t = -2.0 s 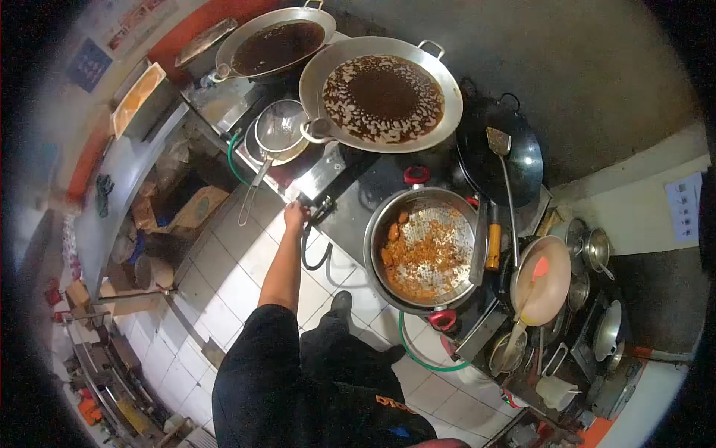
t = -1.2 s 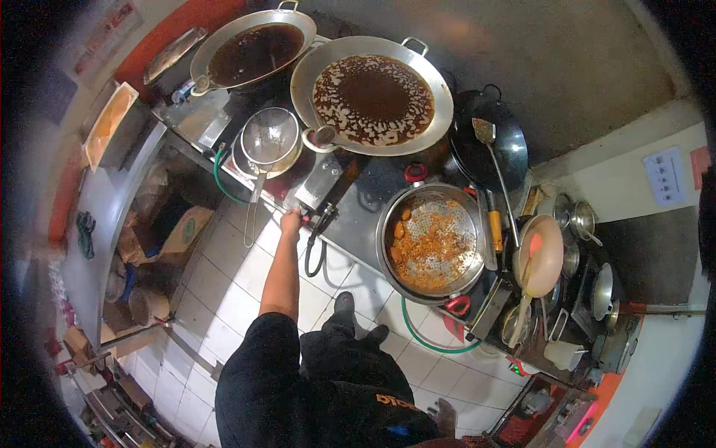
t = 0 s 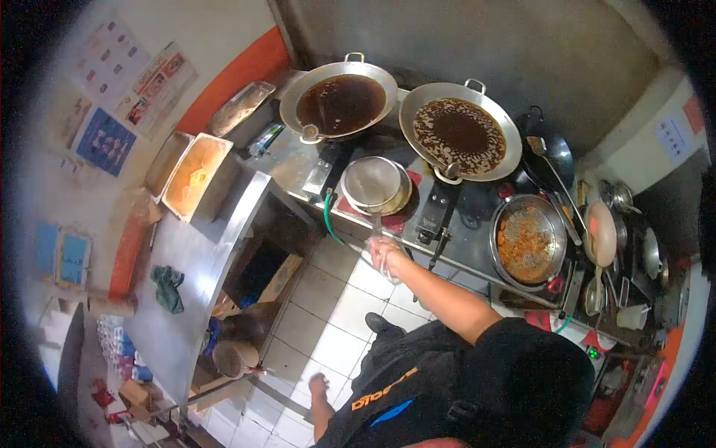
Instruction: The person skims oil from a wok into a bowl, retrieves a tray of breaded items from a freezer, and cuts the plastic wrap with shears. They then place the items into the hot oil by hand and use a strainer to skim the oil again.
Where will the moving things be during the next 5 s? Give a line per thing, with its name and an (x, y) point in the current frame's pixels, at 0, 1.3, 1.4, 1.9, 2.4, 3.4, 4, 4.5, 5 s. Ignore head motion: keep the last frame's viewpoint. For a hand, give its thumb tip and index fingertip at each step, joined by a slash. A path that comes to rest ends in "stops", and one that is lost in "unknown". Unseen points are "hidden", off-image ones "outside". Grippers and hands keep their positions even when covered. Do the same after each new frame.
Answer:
metal mesh strainer: (373, 181) (451, 130) (450, 126) (462, 115) (471, 118) (441, 117) (379, 181) (380, 182) (384, 174)
left hand: (321, 375)/(323, 374) (348, 357)/(348, 357) (350, 359)/(350, 358) (352, 374)/(349, 375) (339, 360)/(340, 357) (336, 364)/(338, 365) (335, 366)/(337, 365) (338, 364)/(339, 361) (335, 360)/(338, 359)
right hand: (370, 240)/(371, 244) (478, 155)/(472, 156) (478, 156)/(471, 153) (484, 153)/(483, 154) (491, 166)/(490, 167) (471, 184)/(471, 184) (426, 245)/(426, 244) (425, 249)/(426, 248) (412, 241)/(410, 234)

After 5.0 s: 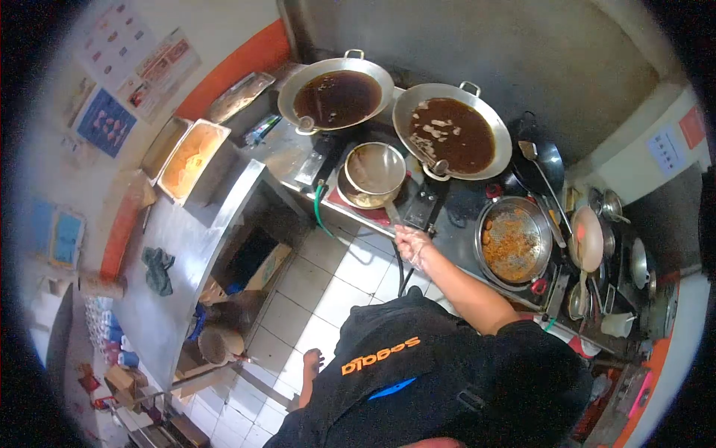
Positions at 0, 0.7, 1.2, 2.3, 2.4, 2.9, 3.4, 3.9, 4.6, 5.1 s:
metal mesh strainer: (375, 169) (495, 109) (472, 143) (471, 107) (473, 111) (470, 121) (457, 107) (373, 167) (381, 168) (391, 146)
left hand: (318, 350)/(321, 348) (322, 349)/(324, 347) (336, 354)/(332, 351) (336, 353)/(332, 354) (332, 347)/(329, 348) (325, 344)/(324, 343) (320, 354)/(318, 354) (321, 358)/(321, 362) (317, 355)/(318, 353) (316, 345)/(317, 345)
right hand: (397, 233)/(396, 227) (503, 164)/(503, 166) (482, 169)/(482, 171) (482, 153)/(480, 153) (480, 155)/(477, 155) (471, 160)/(475, 163) (471, 167)/(469, 166) (412, 224)/(413, 227) (411, 235)/(407, 231) (421, 216)/(412, 212)

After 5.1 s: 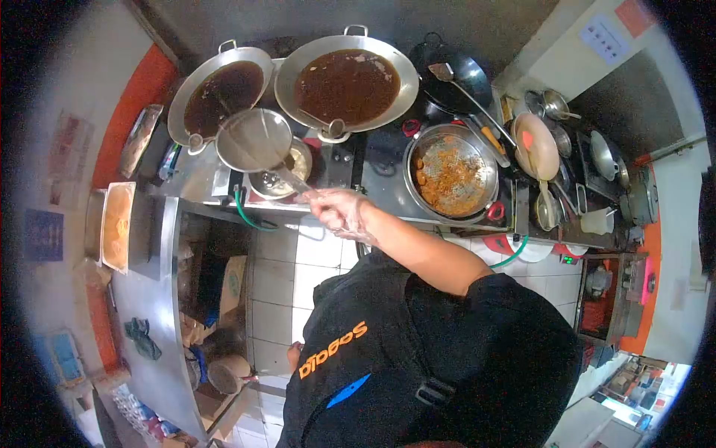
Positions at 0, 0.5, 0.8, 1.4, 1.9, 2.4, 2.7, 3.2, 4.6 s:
metal mesh strainer: (254, 140) (403, 56) (383, 86) (346, 70) (366, 60) (347, 72) (335, 77) (351, 75) (280, 165)
left hand: (300, 342)/(301, 341) (311, 341)/(311, 340) (322, 347)/(319, 349) (315, 346)/(312, 345) (321, 346)/(318, 346) (317, 343)/(315, 342) (322, 347)/(319, 348) (317, 341)/(313, 340) (318, 361)/(317, 358)
right hand: (315, 200)/(306, 197) (416, 113)/(412, 114) (390, 115)/(392, 118) (361, 99)/(360, 98) (384, 96)/(383, 99) (371, 110)/(372, 114) (364, 114)/(369, 116) (367, 116)/(374, 117) (341, 213)/(343, 216)

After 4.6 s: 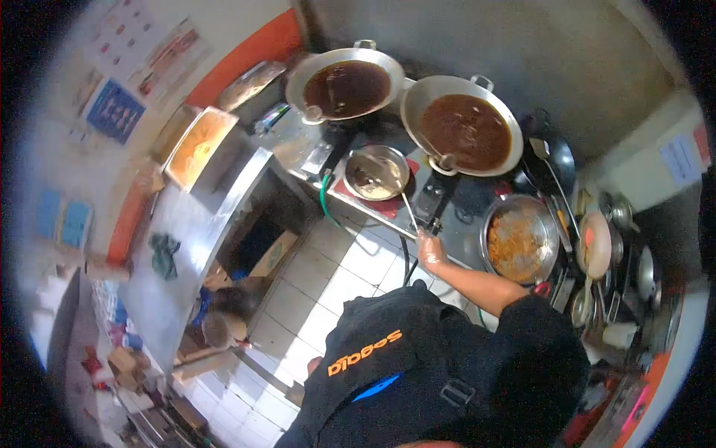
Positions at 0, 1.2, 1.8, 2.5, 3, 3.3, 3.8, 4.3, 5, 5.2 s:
black wok with wooden handle: (547, 159) (547, 159) (547, 159) (547, 159) (547, 159) (549, 159) (559, 161) (556, 160) (581, 162) (587, 163)
left hand: (324, 358)/(323, 356) (299, 317)/(300, 315) (418, 280)/(407, 281) (375, 348)/(368, 343) (371, 340)/(365, 336) (373, 339)/(367, 335) (367, 340)/(362, 336) (479, 271)/(473, 274) (561, 222)/(557, 221) (561, 222)/(556, 219)
right hand: (421, 236)/(420, 239) (417, 246)/(423, 244) (430, 219)/(439, 207) (423, 244)/(414, 240) (577, 223)/(579, 229) (554, 227)/(556, 235) (564, 222)/(565, 231) (552, 223)/(549, 229) (552, 222)/(547, 224) (552, 220)/(548, 222)

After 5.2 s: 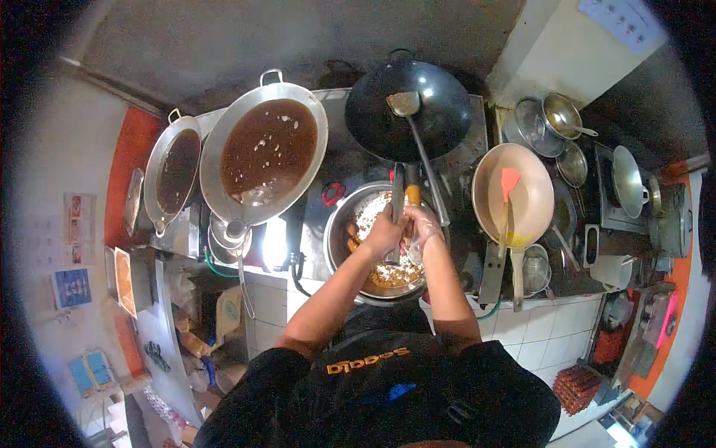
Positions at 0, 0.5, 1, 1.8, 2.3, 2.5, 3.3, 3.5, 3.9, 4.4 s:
black wok with wooden handle: (407, 111) (448, 99) (430, 105) (241, 435) hidden hidden hidden hidden hidden hidden
long metal spatula: (420, 148) (452, 139) (448, 137) hidden hidden hidden hidden hidden hidden hidden
metal tongs: (396, 209) (421, 189) (428, 200) hidden hidden hidden hidden hidden hidden hidden
clear plastic glove: hidden hidden hidden (259, 418) (229, 428) outside outside outside outside (174, 439)
left hand: (407, 217)/(404, 211) (433, 195)/(431, 192) (423, 214)/(423, 212) (255, 422)/(254, 421) (246, 447)/(247, 446) outside outside outside outside (181, 445)/(183, 442)
right hand: (405, 210)/(403, 213) (432, 186)/(429, 194) (454, 214)/(442, 211) (249, 434)/(253, 423) (209, 438)/(207, 432) outside outside outside outside (172, 440)/(174, 440)

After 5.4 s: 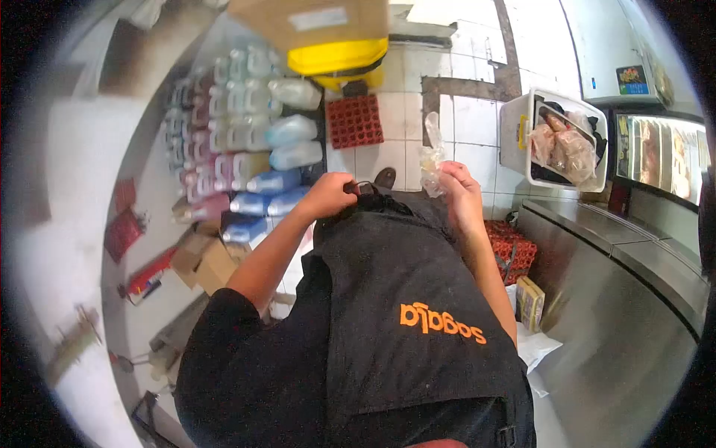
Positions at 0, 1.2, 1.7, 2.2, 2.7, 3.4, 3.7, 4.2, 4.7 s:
plastic-wrapped tray of breaded items: (664, 76) (664, 76) (664, 76) (667, 77) (670, 77) (659, 73) (656, 67) (646, 51) (616, 77)
left hand: (357, 199)/(354, 191) outside (611, 1)/outside unknown
right hand: (446, 175)/(442, 167) outside (614, 2)/(607, 4) (663, 80)/(655, 81) (661, 81)/(653, 84) (658, 90)/(652, 89) (653, 85)/(648, 81) (639, 52)/(636, 58) (576, 57)/(573, 69)

